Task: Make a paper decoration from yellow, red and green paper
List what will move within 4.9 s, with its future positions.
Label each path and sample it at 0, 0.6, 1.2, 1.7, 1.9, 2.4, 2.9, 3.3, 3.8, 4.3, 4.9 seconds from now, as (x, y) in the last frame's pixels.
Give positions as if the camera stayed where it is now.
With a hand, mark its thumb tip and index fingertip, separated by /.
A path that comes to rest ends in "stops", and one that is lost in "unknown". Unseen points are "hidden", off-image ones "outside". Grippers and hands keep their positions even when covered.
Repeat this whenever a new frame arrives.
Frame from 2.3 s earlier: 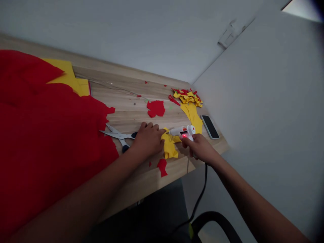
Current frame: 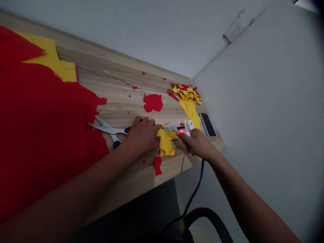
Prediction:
white hot glue gun: (183, 126) (186, 134) (185, 130) (186, 132) (185, 130) (184, 127) (185, 130) (187, 135) (199, 133) (195, 136) (196, 137)
left hand: (159, 137)/(160, 128) (160, 137)/(160, 129) (160, 137)/(160, 129) (160, 137)/(160, 130) (160, 137)/(160, 130) (160, 137)/(160, 130) (159, 137)/(159, 130) (160, 136)/(162, 127) (159, 137)/(159, 128) (153, 118)/(155, 115) (146, 109)/(147, 106)
right hand: (176, 133)/(188, 148) (178, 141)/(191, 156) (178, 137)/(191, 152) (178, 138)/(191, 153) (178, 136)/(190, 152) (177, 132)/(188, 149) (178, 136)/(190, 149) (180, 141)/(192, 155) (191, 139)/(194, 152) (190, 140)/(183, 149) (190, 138)/(182, 142)

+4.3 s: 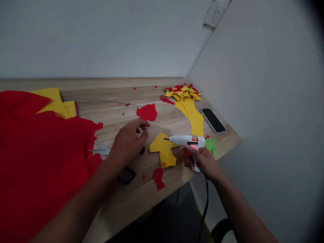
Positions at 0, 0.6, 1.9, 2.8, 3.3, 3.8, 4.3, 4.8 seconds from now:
white hot glue gun: (193, 142) (197, 142) (208, 139) (205, 141) (205, 141) (207, 138) stops
jagged red paper cutout: (147, 112) (148, 114) (164, 132) stops
left hand: (145, 133)/(148, 129) (140, 125)/(142, 121) (162, 147)/(167, 145) (159, 154)/(165, 147) (160, 152)/(165, 144) (159, 152)/(165, 145) (160, 152)/(166, 146) (159, 154)/(164, 148)
right hand: (187, 148)/(184, 158) (189, 144)/(184, 150) (201, 141)/(192, 147) (198, 142)/(189, 147) (198, 143)/(189, 147) (198, 142)/(191, 146) (201, 142)/(194, 144) (201, 143)/(193, 145)

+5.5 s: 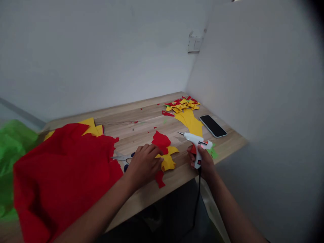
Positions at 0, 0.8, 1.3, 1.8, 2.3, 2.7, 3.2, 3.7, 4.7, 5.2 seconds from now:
white hot glue gun: (200, 142) (194, 158) (195, 148) (194, 146) (197, 144) (198, 148) (199, 151) (204, 163) (209, 156) (198, 153)
folded yellow paper shape: (167, 158) (165, 158) (166, 156) (166, 156) (166, 156) (166, 156) (167, 154) (168, 157) (162, 151) (162, 156)
jagged red paper cutout: (161, 141) (159, 143) (162, 142) (163, 143) (162, 141) (162, 141) (162, 141) (167, 142) (175, 148) (169, 145)
left hand: (160, 158)/(161, 156) (161, 169)/(160, 167) (154, 141)/(157, 139) (157, 136)/(158, 137) (157, 156)/(160, 156) (158, 152)/(161, 151) (171, 179)/(174, 165) (160, 167)/(166, 161) (156, 152)/(149, 143) (166, 169)/(166, 163)
right hand: (197, 145)/(189, 151) (196, 156)/(185, 169) (190, 151)/(186, 160) (189, 147)/(184, 155) (192, 145)/(187, 153) (193, 150)/(188, 159) (199, 151)/(192, 162) (203, 164)/(196, 175) (205, 165)/(197, 164) (192, 157)/(188, 162)

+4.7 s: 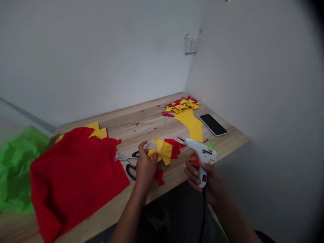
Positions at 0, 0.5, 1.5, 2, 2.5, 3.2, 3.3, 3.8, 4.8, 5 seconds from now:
white hot glue gun: (204, 153) (195, 152) (120, 172) (186, 148) (180, 146) (177, 151) (176, 152) (210, 142) (176, 144) (173, 142)
folded yellow paper shape: (161, 151) (162, 155) (161, 161) (161, 161) (166, 160) (164, 160) (164, 161) (163, 157) stops
jagged red paper cutout: (174, 148) (168, 145) (160, 146) (160, 146) (165, 142) (166, 142) (167, 142) (164, 139) stops
left hand: (156, 152)/(149, 143) (166, 168)/(166, 162) (98, 224)/(108, 213) (153, 152)/(155, 149) (162, 159)/(163, 145) (162, 159)/(163, 146) (163, 159)/(163, 146) (159, 149)/(158, 141) (159, 154)/(159, 152) (159, 154)/(159, 152)
right hand: (200, 162)/(193, 162) (190, 155)/(186, 161) (130, 165)/(118, 183) (181, 150)/(186, 167) (174, 149)/(183, 163) (171, 157)/(180, 165) (171, 158)/(181, 166) (203, 145)/(197, 150) (172, 149)/(180, 159) (170, 147)/(178, 156)

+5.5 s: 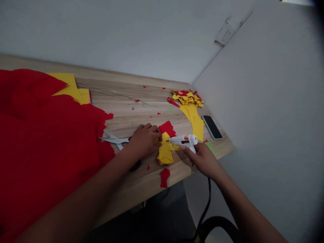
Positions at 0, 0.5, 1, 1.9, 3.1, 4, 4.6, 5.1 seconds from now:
white hot glue gun: (186, 140) (185, 140) (185, 140) (199, 146) hidden outside stops
dark-handled scissors: (118, 141) (118, 141) (118, 141) (118, 141) (118, 141) (116, 143) (120, 141) (163, 144)
right hand: (182, 146)/(186, 155) (180, 146)/(186, 155) (180, 145)/(186, 154) (200, 147)/(190, 155) unknown

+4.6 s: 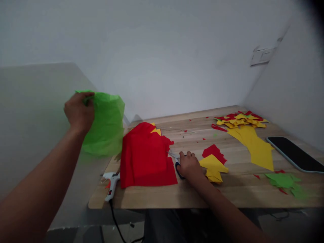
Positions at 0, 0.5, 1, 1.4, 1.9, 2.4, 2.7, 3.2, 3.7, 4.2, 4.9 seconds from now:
dark-handled scissors: (178, 159) (209, 161) (218, 193) (223, 205) (221, 208) (215, 215) (202, 214) (196, 228) (201, 228) (218, 227) (213, 221)
large green paper sheet: (101, 124) (142, 139) (155, 153) (155, 151) (150, 143) (149, 147) (150, 146) (156, 159) stops
left hand: (93, 96)/(91, 93) (151, 167)/(158, 170) (159, 179)/(161, 171) (157, 166)/(158, 164) (147, 145)/(148, 143) (182, 159)/(183, 151) (178, 151)/(178, 153) (180, 184)/(184, 183) (180, 187)/(180, 187) (181, 194)/(181, 188) (184, 196)/(186, 196)
right hand: (182, 163)/(181, 157) (206, 171)/(203, 161) (216, 208)/(207, 198) (221, 223)/(214, 204) (223, 235)/(210, 211) (219, 240)/(206, 215) (208, 235)/(197, 214) outside/(193, 230) (200, 238)/(197, 228) (209, 233)/(207, 211) (212, 237)/(209, 214)

